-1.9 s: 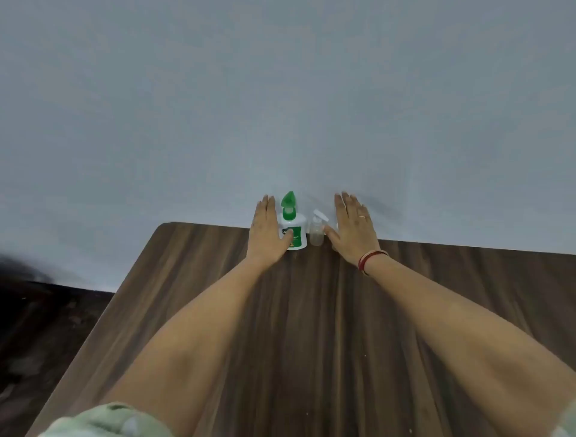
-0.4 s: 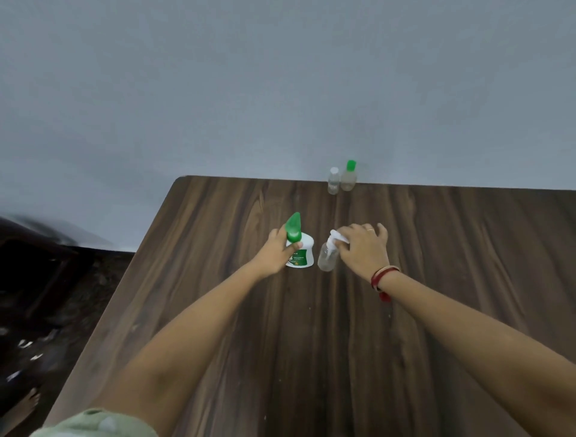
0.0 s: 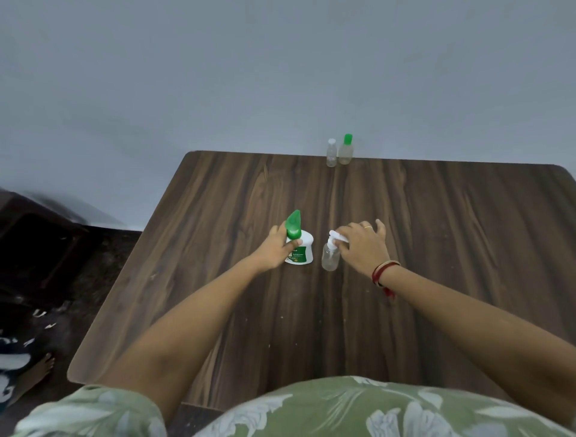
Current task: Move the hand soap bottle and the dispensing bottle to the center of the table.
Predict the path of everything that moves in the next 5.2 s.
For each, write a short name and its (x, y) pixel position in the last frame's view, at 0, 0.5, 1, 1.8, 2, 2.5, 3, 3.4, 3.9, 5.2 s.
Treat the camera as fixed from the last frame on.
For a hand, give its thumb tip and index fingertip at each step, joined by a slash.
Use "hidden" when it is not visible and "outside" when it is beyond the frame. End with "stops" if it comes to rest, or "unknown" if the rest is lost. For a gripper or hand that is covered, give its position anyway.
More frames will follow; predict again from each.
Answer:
white Dettol hand soap bottle with green pump: (299, 245) (295, 256) (293, 251) stops
clear dispensing bottle: (330, 258) (336, 268) (336, 268) (338, 273) stops
white pump head with tube: (334, 240) (340, 248) (342, 248) (342, 260) stops
small clear bottle with white cap: (331, 154) (331, 154) (331, 154) (331, 154) (331, 154) (334, 153) (361, 153) (430, 182) (389, 275) (377, 305)
small clear bottle with green cap: (346, 150) (346, 150) (346, 150) (346, 150) (346, 150) (347, 149) (376, 171) (433, 216) (408, 273) (401, 311)
left hand: (299, 241)/(295, 230) (302, 253)/(292, 247) (269, 243)/(285, 223) (324, 187)/(311, 161) (331, 178)/(310, 153) (340, 160)/(336, 152) (368, 160)/(366, 153) (437, 197)/(424, 181) (399, 283)/(389, 274) (303, 301)/(290, 286)
right hand: (338, 236)/(338, 236) (344, 247)/(343, 250) (339, 250)/(335, 239) (346, 271)/(338, 229) (366, 241)/(359, 210) (344, 162)/(350, 153) (369, 181)/(372, 173) (418, 228)/(428, 213) (395, 285)/(404, 266) (355, 333)/(363, 321)

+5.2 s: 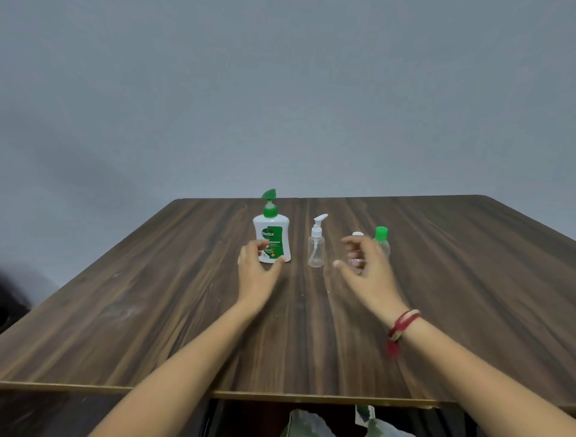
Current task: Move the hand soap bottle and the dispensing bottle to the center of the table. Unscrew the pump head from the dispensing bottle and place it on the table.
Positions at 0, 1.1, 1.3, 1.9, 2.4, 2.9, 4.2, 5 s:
white Dettol hand soap bottle with green pump: (272, 234) (276, 256) (279, 258) (282, 262) (275, 258) (283, 255) stops
clear dispensing bottle: (316, 251) (316, 251) (316, 251) (316, 251) (316, 251) (323, 269) (331, 291) (329, 290)
white pump head with tube: (317, 228) (317, 228) (317, 228) (317, 228) (317, 228) (325, 244) (335, 258) (325, 242)
left hand: (282, 259)/(268, 244) (279, 279)/(276, 264) (284, 283)/(280, 266) (288, 287)/(283, 270) (280, 283)/(268, 261) (292, 275)/(285, 265) (346, 266)/(338, 255) (329, 251)/(323, 240)
right hand: (337, 262)/(341, 242) (274, 274)/(284, 262) (278, 280)/(287, 266) (282, 281)/(290, 265) (309, 257)/(334, 237) (314, 272)/(324, 263) (328, 294)/(329, 276) (319, 296)/(329, 279)

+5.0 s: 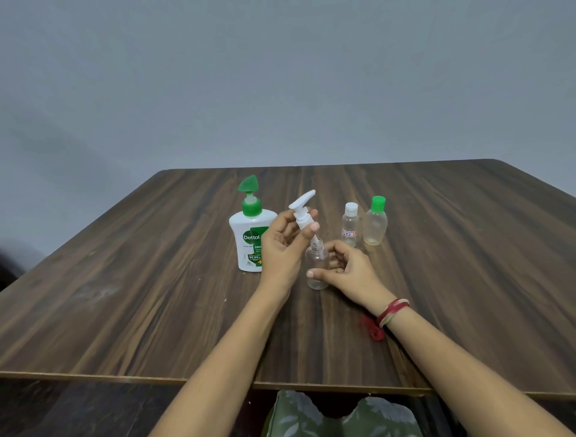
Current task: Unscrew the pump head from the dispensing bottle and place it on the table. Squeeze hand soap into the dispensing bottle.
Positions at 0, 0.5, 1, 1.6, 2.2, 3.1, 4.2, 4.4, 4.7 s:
white Dettol hand soap bottle with green pump: (251, 234) (251, 234) (251, 234) (251, 234) (249, 237) (308, 300) (362, 264) (352, 265) (350, 265)
clear dispensing bottle: (317, 268) (317, 268) (316, 267) (315, 267) (313, 269) hidden (310, 237) (302, 244) (307, 227)
white pump head with tube: (303, 217) (272, 217) (177, 246) (211, 264) (210, 269) stops
left hand: (315, 226)/(308, 214) (284, 217)/(275, 209) (175, 229)/(180, 237) (221, 272)/(215, 261) (264, 238)/(255, 217) (316, 293)/(300, 295) (304, 221)/(310, 230) (304, 218)/(316, 216) (309, 203)/(315, 205)
right hand: (306, 274)/(317, 256) (306, 276)/(314, 257) (307, 275)/(315, 256) (309, 278)/(314, 251) (329, 255)/(342, 221) (289, 263)/(303, 226) (363, 184)/(345, 186) (351, 191)/(330, 188) (344, 192)/(325, 186)

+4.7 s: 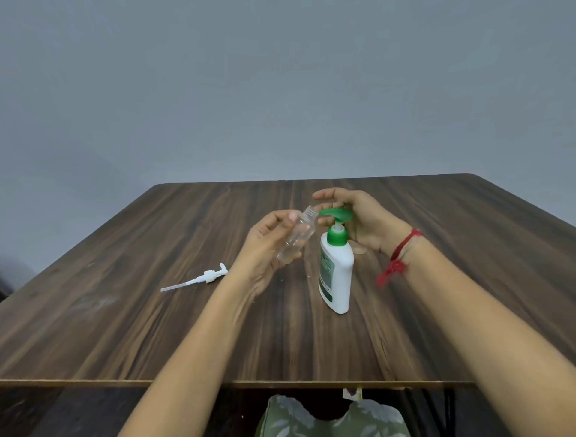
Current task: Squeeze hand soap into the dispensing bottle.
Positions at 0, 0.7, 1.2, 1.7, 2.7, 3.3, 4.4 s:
white Dettol hand soap bottle with green pump: (336, 269) (336, 269) (334, 270) (334, 267) (323, 264) stops
clear dispensing bottle: (297, 236) (299, 226) (300, 231) (297, 228) (292, 224) (286, 224) (284, 223)
left hand: (299, 214)/(304, 217) (300, 202)/(298, 212) (295, 211)/(298, 220) (293, 208)/(302, 217) (291, 205)/(302, 215) (278, 201)/(291, 217) (275, 213)/(282, 223)
right hand: (330, 205)/(313, 200) (313, 203)/(305, 210) (315, 246)/(331, 208) (314, 247)/(332, 200) (315, 241)/(327, 203) (314, 236)/(323, 202) (312, 235)/(320, 205)

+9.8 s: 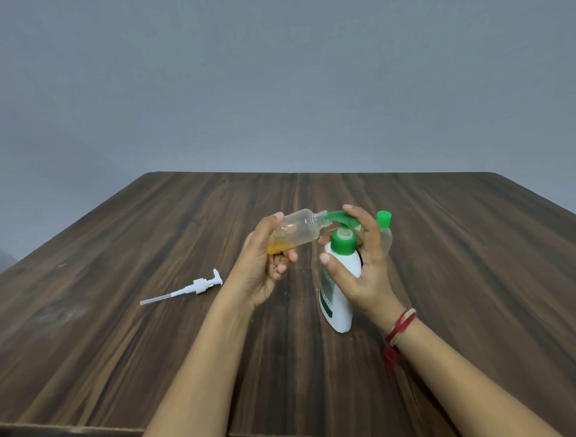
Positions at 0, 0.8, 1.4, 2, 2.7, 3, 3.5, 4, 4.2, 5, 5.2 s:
right hand: (322, 248)/(344, 202) (322, 250)/(342, 204) (323, 246)/(342, 213) (323, 249)/(345, 206) (323, 249)/(346, 204) (324, 247)/(345, 210) (324, 248)/(343, 208) (326, 245)/(344, 207) (326, 247)/(345, 208) (349, 226)/(342, 206) (339, 175)/(340, 206)

